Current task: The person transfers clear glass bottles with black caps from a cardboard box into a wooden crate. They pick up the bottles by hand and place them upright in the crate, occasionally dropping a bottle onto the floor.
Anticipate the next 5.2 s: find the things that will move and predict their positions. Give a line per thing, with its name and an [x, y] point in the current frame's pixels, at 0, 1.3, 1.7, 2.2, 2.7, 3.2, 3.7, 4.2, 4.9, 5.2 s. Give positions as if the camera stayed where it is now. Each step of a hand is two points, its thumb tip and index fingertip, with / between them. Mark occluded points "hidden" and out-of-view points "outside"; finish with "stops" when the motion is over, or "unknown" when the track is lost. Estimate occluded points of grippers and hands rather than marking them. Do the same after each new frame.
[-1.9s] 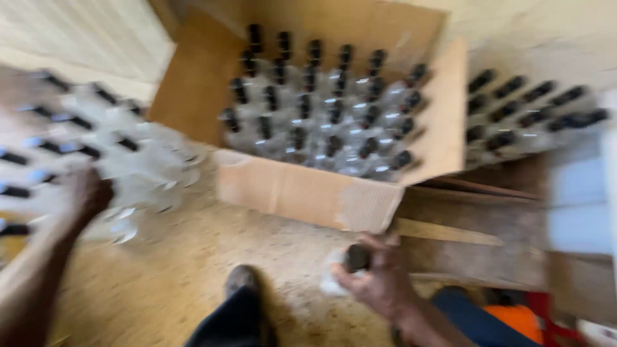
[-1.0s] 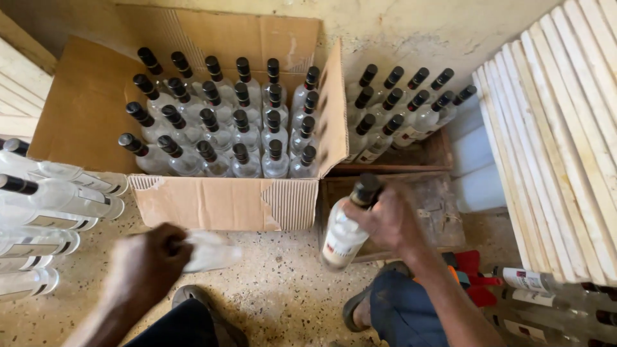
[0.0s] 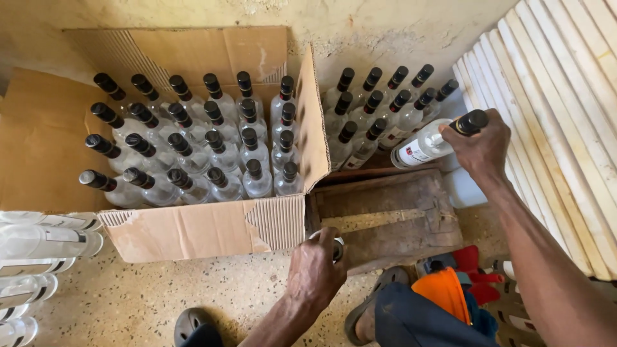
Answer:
clear glass bottle with black cap: [429, 143] [384, 145] stops
clear glass bottle with black cap: [334, 249] [338, 234] [343, 242] [343, 240] [420, 185] [439, 134] [413, 140] [413, 140] hidden hidden
left hand: [344, 248]/[337, 242] [345, 249]/[345, 240] [352, 257]/[346, 236] [340, 245]/[348, 223] [356, 259]/[343, 236] [355, 257]/[348, 247] [357, 260]/[349, 252] [357, 262]/[342, 263] [301, 229]/[304, 222] [296, 212]/[296, 208]
right hand: [444, 128]/[465, 123] [387, 129]/[399, 120] [387, 151]/[409, 142] [342, 249]/[344, 231] [453, 169]/[464, 168] [458, 123]/[471, 123] [424, 133]/[430, 123] [426, 130]/[431, 113] [313, 272]/[322, 257] [274, 290]/[285, 289]

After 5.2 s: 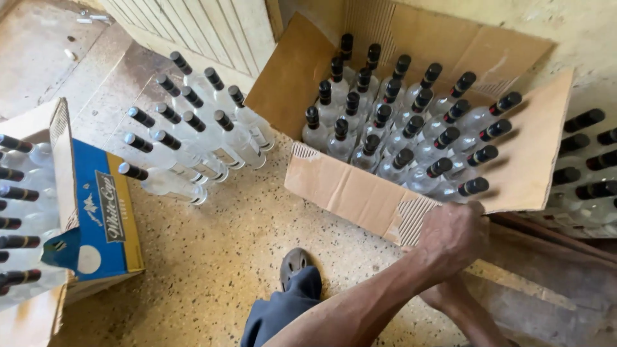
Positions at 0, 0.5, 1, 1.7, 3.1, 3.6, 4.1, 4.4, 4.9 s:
clear glass bottle with black cap: [167, 184] [167, 184] [161, 183] [210, 206] [371, 266] [396, 274] outside outside outside
clear glass bottle with black cap: [243, 144] [243, 144] [243, 144] [243, 144] [246, 144] [271, 176] [450, 271] [448, 296] [420, 274]
left hand: [483, 225]/[479, 222] [275, 146]/[281, 142] [139, 173]/[121, 153] [207, 205]/[204, 204] [234, 133]/[229, 135] [268, 171]/[262, 160] [445, 276]/[451, 270] [444, 299]/[451, 294] [419, 287]/[423, 276]
right hand: [402, 279]/[410, 284] [384, 267]/[387, 250] [387, 269]/[391, 253] [368, 265]/[366, 254] [360, 287]/[362, 266] [378, 289]/[385, 272] outside outside outside

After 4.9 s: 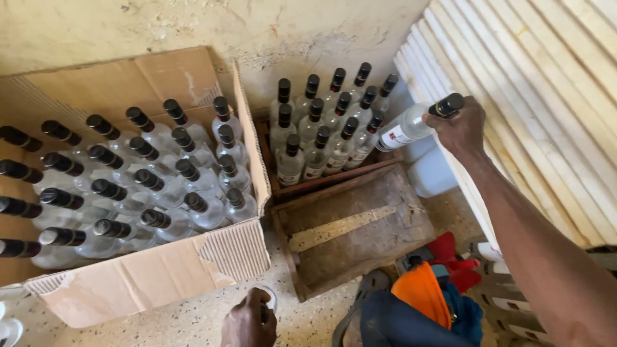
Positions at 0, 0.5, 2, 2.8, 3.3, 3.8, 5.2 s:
clear glass bottle with black cap: [410, 126] [392, 126] [383, 131] stops
clear glass bottle with black cap: [262, 302] [267, 307] [279, 295] [293, 251] [314, 212] [303, 208] [299, 213]
left hand: [267, 314]/[264, 302] [268, 320]/[269, 310] [259, 304]/[264, 287] [269, 288]/[252, 256] [279, 311]/[266, 285] [276, 310]/[264, 290] [287, 311]/[275, 304]
right hand: [425, 118]/[445, 111] [398, 118]/[406, 113] [280, 303]/[274, 307] [291, 235]/[310, 235] [318, 199]/[336, 201] [309, 202]/[325, 201] [310, 210]/[326, 177]

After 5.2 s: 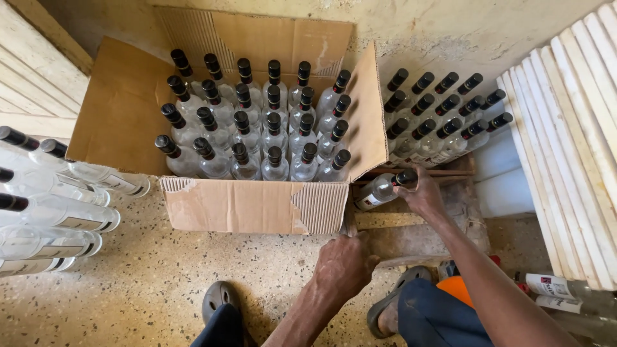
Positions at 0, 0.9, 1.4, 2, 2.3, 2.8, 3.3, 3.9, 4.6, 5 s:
clear glass bottle with black cap: hidden outside outside outside [3, 297] [224, 283] [260, 297] [278, 300] [441, 230] [436, 194]
clear glass bottle with black cap: hidden [34, 244] [34, 244] [34, 244] [34, 244] [34, 244] [34, 244] [45, 250] [287, 276] [352, 277]
left hand: [379, 260]/[367, 252] [190, 170]/[198, 180] outside outside outside [231, 291]/[220, 286] [32, 237]/[37, 218] [18, 259]/[11, 274] [276, 279]/[268, 273] [357, 282]/[348, 277]
right hand: [395, 189]/[415, 164] [301, 274]/[309, 276] [298, 270]/[302, 267] [309, 276]/[311, 264] [301, 284]/[301, 270] [250, 312]/[246, 274] [264, 302]/[273, 289] [274, 311]/[288, 301] [461, 213]/[473, 219] [444, 185]/[454, 191]

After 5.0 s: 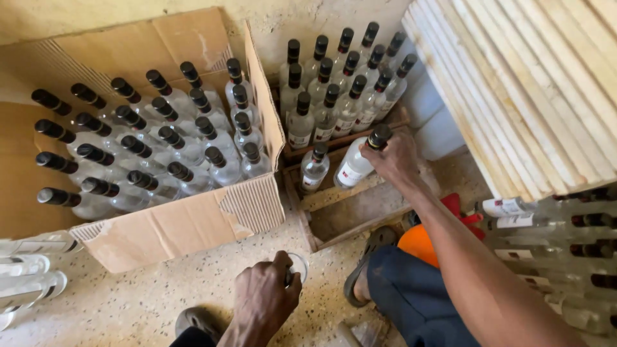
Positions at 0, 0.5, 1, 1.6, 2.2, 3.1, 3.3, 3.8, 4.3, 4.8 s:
clear glass bottle with black cap: [358, 161] [339, 163] stops
clear glass bottle with black cap: [292, 271] [284, 270] [290, 269] [305, 249] [378, 187] [361, 155] stops
left hand: [294, 275]/[286, 273] [287, 281]/[285, 276] [289, 279]/[290, 273] [311, 246]/[300, 244] [316, 240]/[307, 229] [322, 257]/[314, 245] [320, 257]/[312, 247] [322, 257]/[311, 248] [310, 254]/[305, 256] [173, 229]/[174, 219]
right hand: [362, 150]/[373, 152] [339, 157]/[348, 160] [340, 159]/[348, 144] [305, 257]/[309, 256] [381, 172]/[394, 169] [365, 146]/[373, 127] [364, 133]/[376, 120] [367, 131]/[372, 124] [351, 183]/[360, 187] [247, 311]/[248, 299]

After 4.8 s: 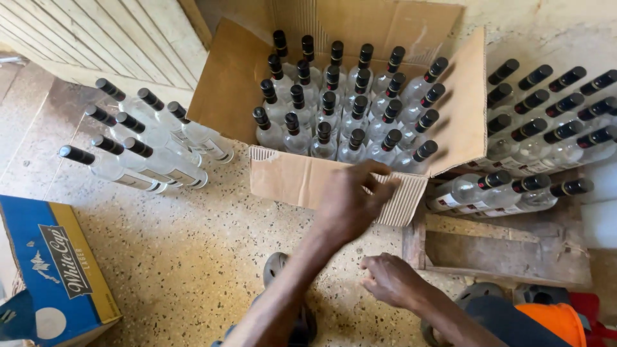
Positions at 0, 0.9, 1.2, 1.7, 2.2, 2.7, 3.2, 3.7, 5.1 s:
clear glass bottle with black cap: [173, 168] [171, 166] [187, 176] [316, 240] [335, 242] stops
clear glass bottle with black cap: [144, 166] [144, 166] [144, 166] [144, 166] [144, 166] [144, 166] [148, 160] [177, 192] [296, 223]
left hand: [393, 182]/[388, 174] [151, 153]/[143, 149] [180, 175]/[179, 183] [308, 239]/[304, 236] [342, 256]/[335, 243] [139, 162]/[133, 159] [129, 148]/[113, 133] [165, 185]/[159, 194] [99, 157]/[65, 142]

